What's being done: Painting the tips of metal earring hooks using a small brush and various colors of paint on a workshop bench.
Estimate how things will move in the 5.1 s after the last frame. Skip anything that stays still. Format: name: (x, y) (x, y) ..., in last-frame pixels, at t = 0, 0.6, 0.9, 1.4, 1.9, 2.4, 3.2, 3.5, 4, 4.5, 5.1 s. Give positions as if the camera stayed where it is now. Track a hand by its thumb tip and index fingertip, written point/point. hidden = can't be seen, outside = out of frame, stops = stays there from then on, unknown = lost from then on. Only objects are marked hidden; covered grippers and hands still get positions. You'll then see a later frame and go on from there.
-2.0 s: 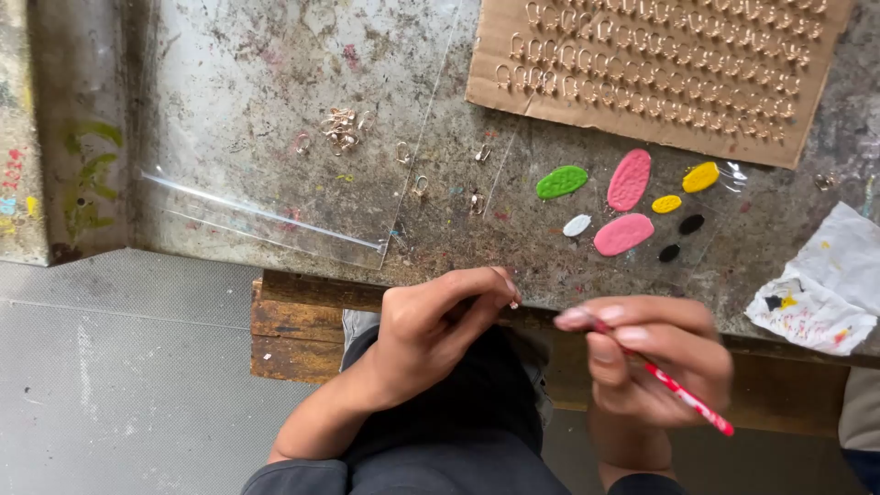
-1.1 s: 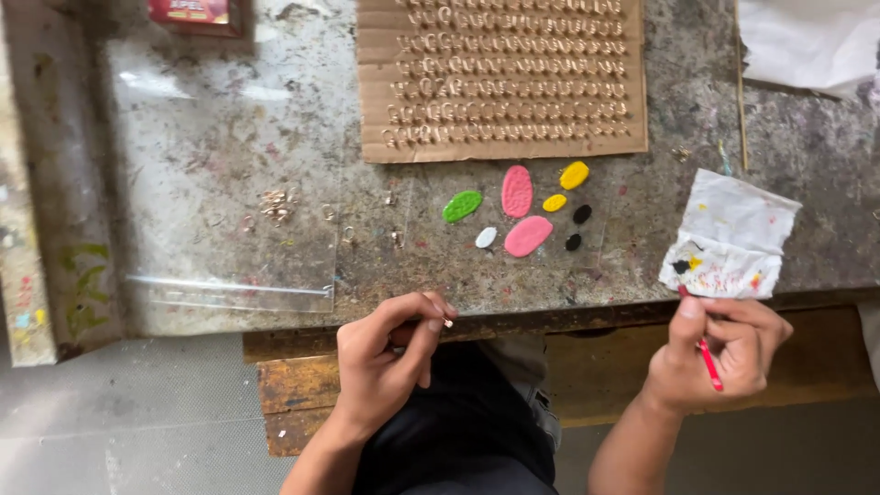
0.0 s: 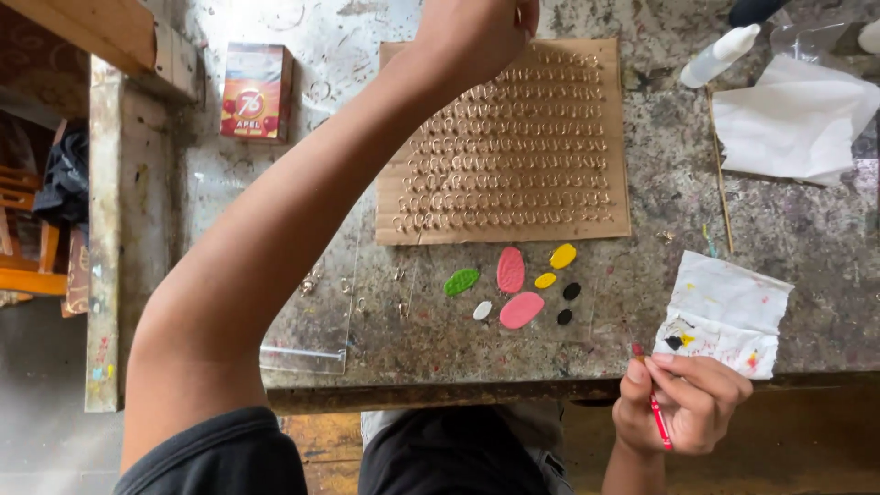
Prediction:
small red paintbrush: (652, 399) (654, 391) (659, 395) (662, 406) (661, 407) (679, 407) (652, 391) (632, 353) (605, 330) (574, 337) (563, 330)
gold earring hook: (403, 311) (403, 311) (403, 311) hidden hidden hidden (457, 399) (461, 398) (458, 397) stops
left hand: (503, 28)/(523, 39) (528, 48)/(529, 48) (515, 32)/(524, 35) (404, 271)/(432, 236) (382, 317)/(395, 304) (396, 392)/(388, 392) (443, 403)/(445, 400) (447, 397)/(445, 394) (450, 402)/(445, 399) (445, 396)/(443, 388) (441, 392)/(441, 390)
right hand: (642, 366)/(653, 372) (646, 361)/(658, 366) (651, 366)/(663, 366) (656, 381)/(669, 379) (652, 379)/(668, 377) (662, 362)/(682, 378) (620, 361)/(627, 356) (599, 323)/(611, 333) (578, 301)/(592, 314) (545, 314)/(558, 320) (537, 307)/(549, 313)

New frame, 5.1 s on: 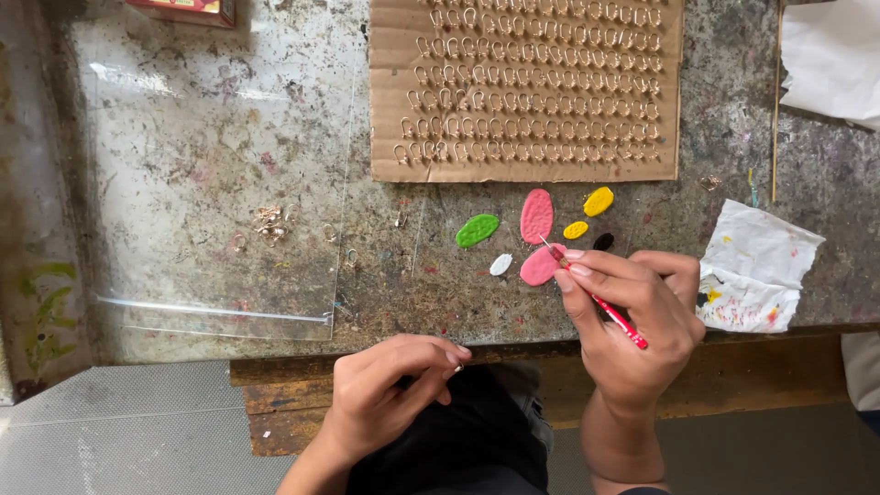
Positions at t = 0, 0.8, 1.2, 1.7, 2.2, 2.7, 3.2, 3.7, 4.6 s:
small red paintbrush: (595, 296) (594, 295) (603, 297) (598, 290) (640, 341) (547, 378) stops
gold earring hook: (458, 367) (459, 361) (459, 357) (460, 354) (455, 350) (459, 346) stops
left hand: (447, 367)/(447, 365) (448, 358)/(449, 356) (445, 355)/(449, 356) (444, 355)/(448, 355) (440, 350)/(444, 349) (449, 346)/(449, 343) stops
right hand: (563, 267)/(579, 275) (561, 265)/(578, 276) (570, 265)/(585, 275) (565, 260)/(581, 270) (595, 318)/(623, 315) (496, 353)/(510, 360) (489, 352)/(499, 359) stops

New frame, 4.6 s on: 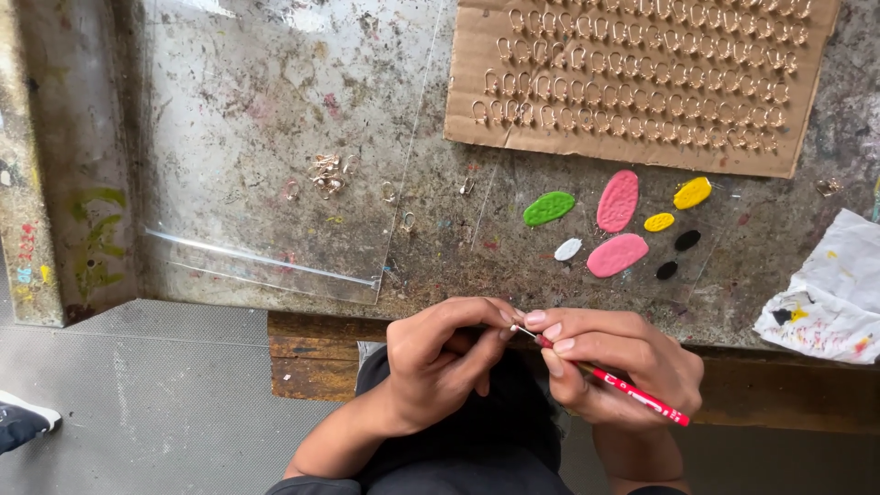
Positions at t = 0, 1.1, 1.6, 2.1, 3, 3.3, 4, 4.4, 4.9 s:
small red paintbrush: (605, 377) (605, 378) (604, 381) (604, 382) (605, 382) (604, 377) (579, 375) (562, 392) (797, 433)
gold earring hook: (513, 327) (513, 328) (512, 328) (512, 330) (513, 330) (512, 331) (526, 361) (515, 378) (520, 365)
left hand: (502, 328)/(505, 323) (501, 329)/(504, 324) (499, 328)/(503, 324) (502, 330)/(502, 324) (502, 332)/(502, 326) (502, 331)/(502, 326) (504, 362)/(508, 355) (508, 369)/(503, 350) (508, 358)/(503, 366)
right hand: (550, 343)/(559, 349) (549, 342)/(559, 352) (548, 348)/(558, 354) (552, 348)/(558, 356) (552, 346)/(559, 355) (553, 344)/(561, 351) (542, 341)/(532, 341) (534, 356)/(517, 360) (793, 389)/(805, 412)

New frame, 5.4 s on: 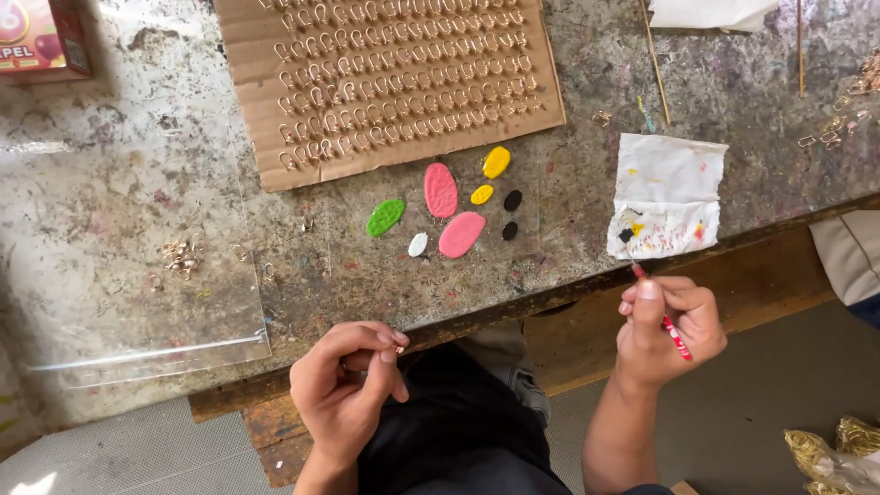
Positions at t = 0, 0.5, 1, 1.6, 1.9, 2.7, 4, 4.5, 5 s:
small red paintbrush: (660, 311) (593, 283) (577, 246) (575, 251) (539, 323) (464, 350) (461, 354) (459, 354) (484, 361)
left hand: (389, 344)/(382, 351) (377, 332)/(379, 329) (376, 332)/(376, 332) (376, 331)/(379, 333) (380, 331)/(381, 328) stops
right hand: (652, 281)/(655, 308) (554, 263)/(564, 258) (534, 227)/(545, 233) (529, 231)/(543, 236) (490, 309)/(494, 307) (417, 337)/(427, 343) (416, 345)/(427, 346) (415, 348)/(426, 345) (442, 356)/(454, 347)

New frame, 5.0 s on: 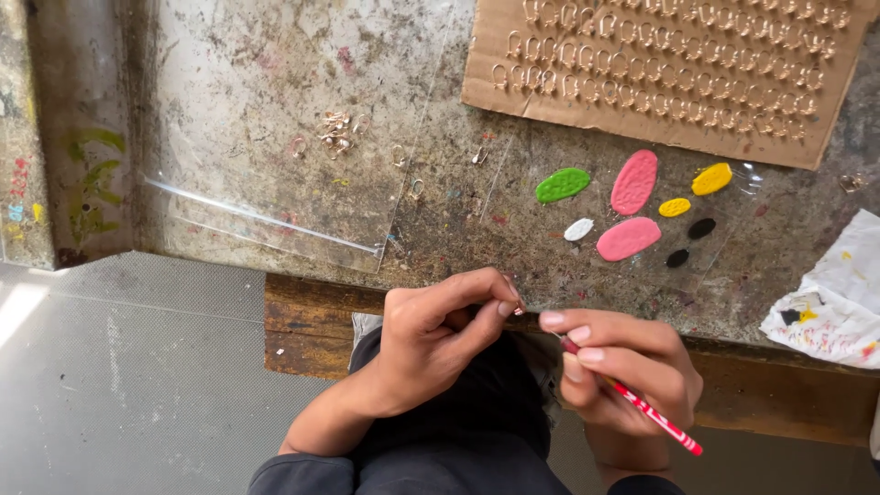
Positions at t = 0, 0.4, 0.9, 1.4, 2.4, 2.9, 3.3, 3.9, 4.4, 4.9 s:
small red paintbrush: (623, 391) (778, 413) (798, 415) (816, 296) (799, 266) (606, 363) (596, 362) stops
left hand: (505, 303)/(509, 305) (496, 300)/(503, 301) (515, 297)/(516, 306) (508, 307)/(504, 309) (505, 297)/(501, 299) (501, 297)/(499, 286) stops
right hand: (571, 361)/(588, 358) (767, 365)/(779, 389) (813, 371)/(791, 401) (770, 248)/(792, 253) (749, 218)/(761, 235) (554, 324)/(565, 334) (545, 328)/(553, 333) stops

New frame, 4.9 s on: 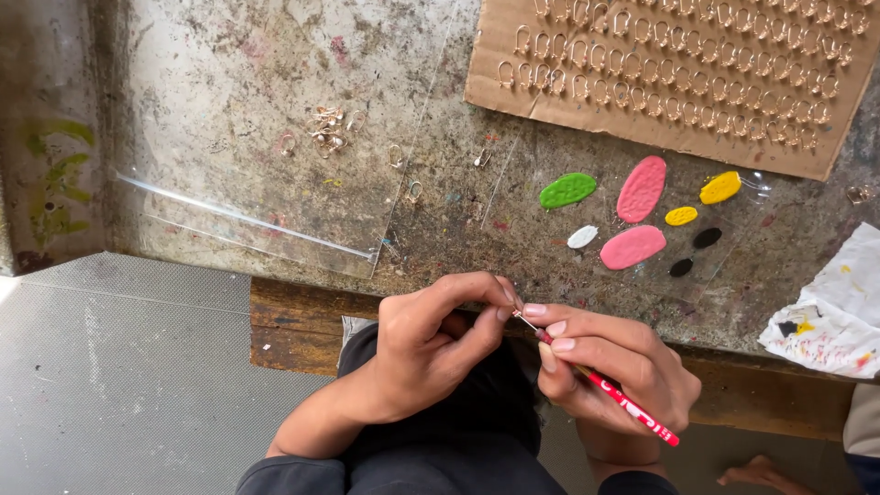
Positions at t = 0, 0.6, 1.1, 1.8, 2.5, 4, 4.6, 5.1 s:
small red paintbrush: (600, 381) (599, 382) (599, 383) (605, 382) (617, 388) (635, 372) (618, 368) (617, 368)
right hand: (546, 351)/(559, 350) (547, 351)/(559, 350) (546, 353)/(560, 350) (550, 358)/(565, 350) (565, 356)/(579, 353) (568, 330)/(580, 347) (557, 330)/(562, 339) (555, 332)/(560, 339)

